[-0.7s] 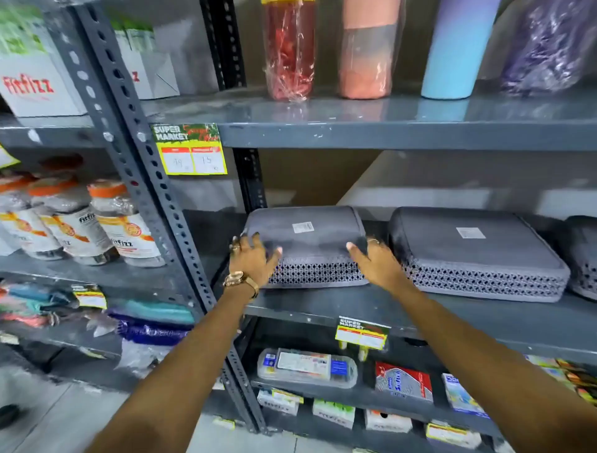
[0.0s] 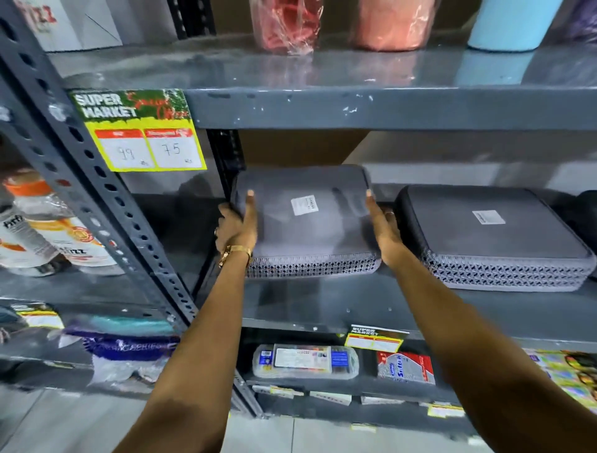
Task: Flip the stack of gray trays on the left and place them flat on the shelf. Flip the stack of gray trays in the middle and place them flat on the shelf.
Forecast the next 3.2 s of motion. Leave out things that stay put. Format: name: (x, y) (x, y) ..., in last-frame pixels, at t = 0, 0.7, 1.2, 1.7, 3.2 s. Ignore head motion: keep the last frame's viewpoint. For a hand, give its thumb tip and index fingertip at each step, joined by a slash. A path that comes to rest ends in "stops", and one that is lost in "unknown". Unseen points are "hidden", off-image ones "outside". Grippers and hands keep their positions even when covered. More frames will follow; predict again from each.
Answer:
gray perforated plastic tray stack: (305, 221) (317, 254) (310, 256) (287, 255) (287, 255)
gray perforated plastic tray stack: (493, 235) (493, 235) (493, 235) (493, 235) (552, 240)
left hand: (250, 189)/(226, 203) (238, 214)/(241, 224) (233, 255)/(218, 236) (370, 217)/(357, 199) (417, 206)/(417, 232)
right hand: (367, 192)/(379, 206) (396, 235)/(387, 237) (391, 255)/(385, 232) (423, 236)/(412, 223) outside

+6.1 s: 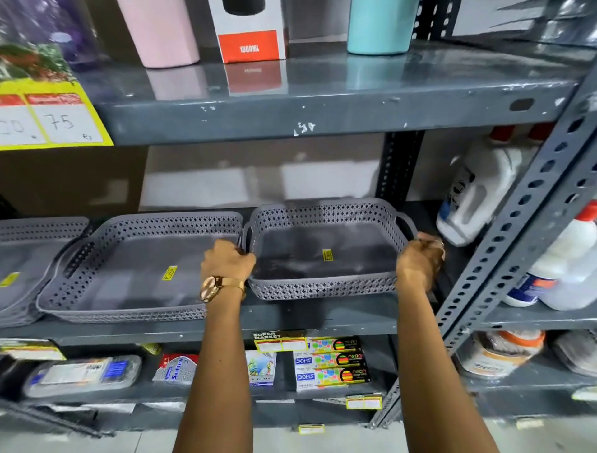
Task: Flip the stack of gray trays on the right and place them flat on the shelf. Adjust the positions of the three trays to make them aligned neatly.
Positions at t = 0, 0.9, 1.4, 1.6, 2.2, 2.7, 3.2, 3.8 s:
gray perforated plastic tray stack: (26, 268) (26, 268) (35, 270) (34, 272) (56, 252) (47, 267) (41, 272) (42, 270)
gray perforated plastic tray stack: (149, 266) (135, 267) (128, 271) (120, 272) (130, 250) (118, 275) (117, 278) (113, 279)
gray perforated plastic tray stack: (326, 249) (315, 256) (306, 263) (305, 266) (300, 245) (304, 272) stops
left hand: (248, 258)/(242, 262) (99, 296)/(63, 272) (57, 296)/(64, 275) (46, 293)/(51, 272) (62, 271)/(70, 253) (45, 295)/(52, 278) (39, 299)/(50, 278) (42, 296)/(47, 277)
right hand: (423, 244)/(420, 234) (213, 272)/(249, 278) (224, 280)/(242, 276) (229, 281)/(242, 278) (223, 259)/(238, 254) (227, 286)/(241, 281) (227, 282)/(240, 280) (214, 278)/(233, 284)

